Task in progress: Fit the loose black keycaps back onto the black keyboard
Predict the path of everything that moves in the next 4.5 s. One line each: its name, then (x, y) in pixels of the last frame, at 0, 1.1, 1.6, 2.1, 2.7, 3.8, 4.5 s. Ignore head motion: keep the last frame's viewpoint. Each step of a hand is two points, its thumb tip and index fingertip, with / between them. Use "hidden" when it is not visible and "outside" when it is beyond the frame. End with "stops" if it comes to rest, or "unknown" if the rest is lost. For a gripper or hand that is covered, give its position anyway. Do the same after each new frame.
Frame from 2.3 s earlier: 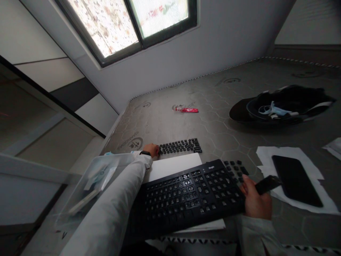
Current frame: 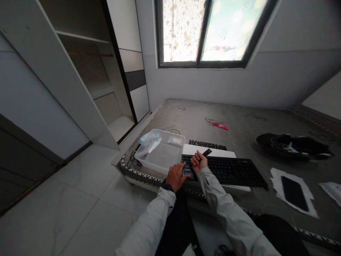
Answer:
black keycap puller tool: (204, 155) (194, 153) (194, 153) (192, 158) (189, 164) (240, 171) (237, 186)
left hand: (190, 176)/(186, 163) (189, 174)/(185, 163) (189, 174)/(185, 162) (184, 170)/(185, 164) (183, 170)/(184, 166) (181, 168)/(182, 166) (178, 166)/(179, 161)
right hand: (199, 149)/(200, 160) (187, 149)/(191, 158) (187, 151)/(190, 160) unknown

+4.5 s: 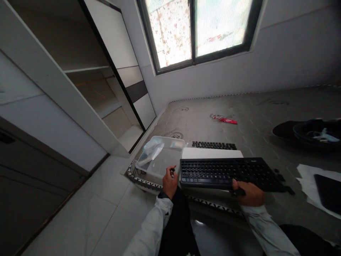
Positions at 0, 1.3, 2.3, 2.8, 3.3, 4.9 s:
black keyboard: (228, 174) (232, 169) (235, 167) (233, 167) (234, 167) (224, 176)
small black keycap: (173, 171) (188, 143) hidden hidden hidden hidden
left hand: (174, 173)/(175, 167) (189, 147)/(189, 142) (196, 145)/(194, 143) (196, 145)/(195, 143) (197, 145)/(194, 143) (188, 187)/(183, 172)
right hand: (233, 181)/(236, 189) (229, 176)/(235, 186) (233, 174)/(238, 184) stops

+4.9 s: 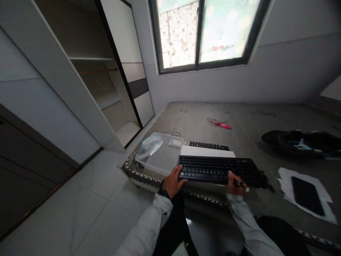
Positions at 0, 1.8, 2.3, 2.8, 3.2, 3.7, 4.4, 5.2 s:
left hand: (186, 180)/(183, 166) (183, 180)/(181, 168) (181, 177)/(180, 167) (180, 175)/(181, 168) stops

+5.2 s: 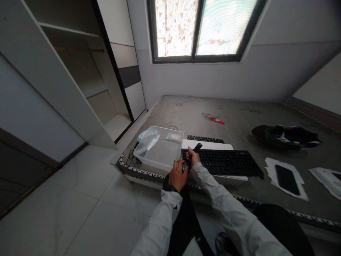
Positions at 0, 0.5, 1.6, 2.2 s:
right hand: (187, 146)/(190, 154) (186, 146)/(190, 154) (196, 144)/(196, 153) (191, 145)/(193, 155)

